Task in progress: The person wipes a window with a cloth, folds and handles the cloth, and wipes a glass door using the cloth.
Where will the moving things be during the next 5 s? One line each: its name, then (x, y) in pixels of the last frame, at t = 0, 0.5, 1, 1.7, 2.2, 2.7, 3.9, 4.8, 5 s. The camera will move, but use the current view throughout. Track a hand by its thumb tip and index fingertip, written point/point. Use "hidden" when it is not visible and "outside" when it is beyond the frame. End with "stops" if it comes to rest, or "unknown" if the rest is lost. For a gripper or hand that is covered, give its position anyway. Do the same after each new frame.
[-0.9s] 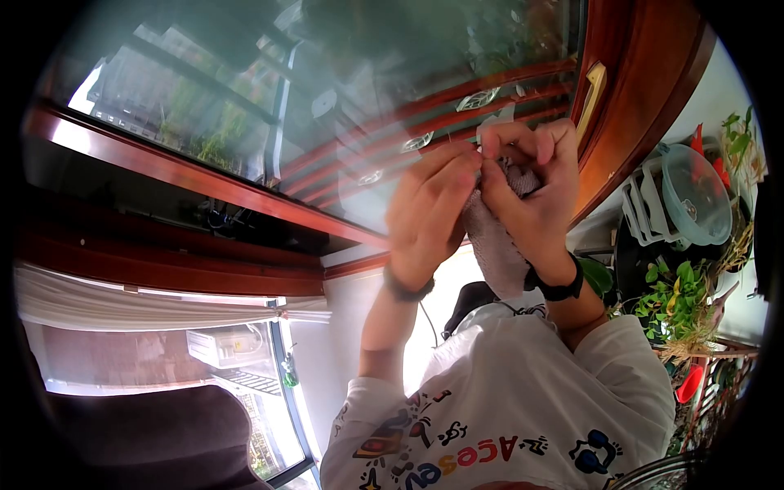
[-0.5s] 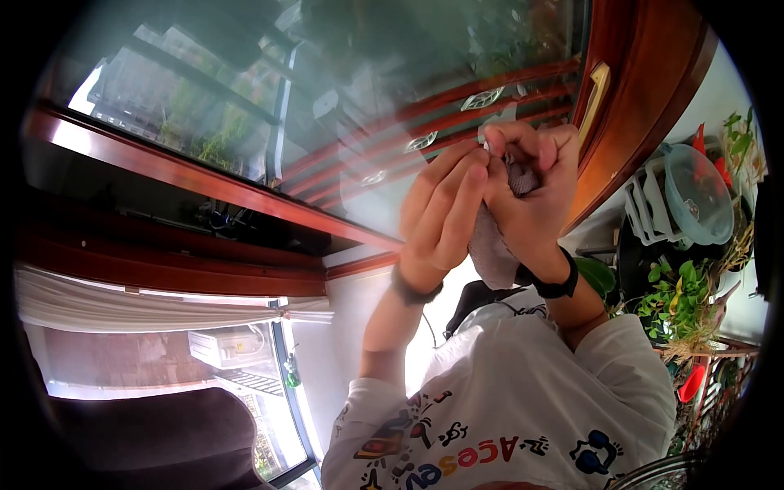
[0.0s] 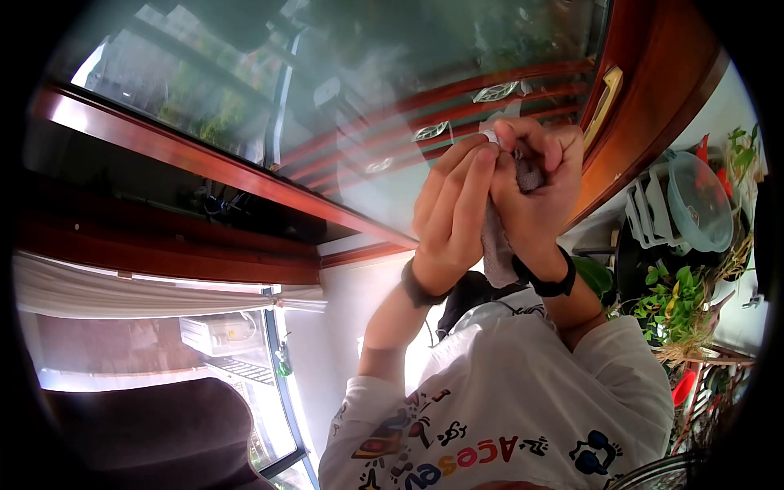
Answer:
grey cloth: (499, 225) (460, 214) (392, 200) (336, 227) (306, 250) (299, 272) (314, 266) (318, 236) (317, 235)
left hand: (497, 171)/(483, 138) (462, 170)/(437, 142) (396, 159)/(369, 126) (337, 187)/(297, 170) (305, 208)/(262, 200) (295, 231)/(258, 226) (315, 225)/(281, 218) (330, 199)/(292, 180) (327, 200)/(292, 179)
right hand: (490, 154)/(538, 154) (460, 153)/(518, 155) (400, 146)/(437, 144) (342, 169)/(374, 164) (305, 189)/(328, 190) (296, 212)/(319, 217) (322, 209)/(338, 211) (328, 181)/(343, 189) (328, 185)/(341, 193)

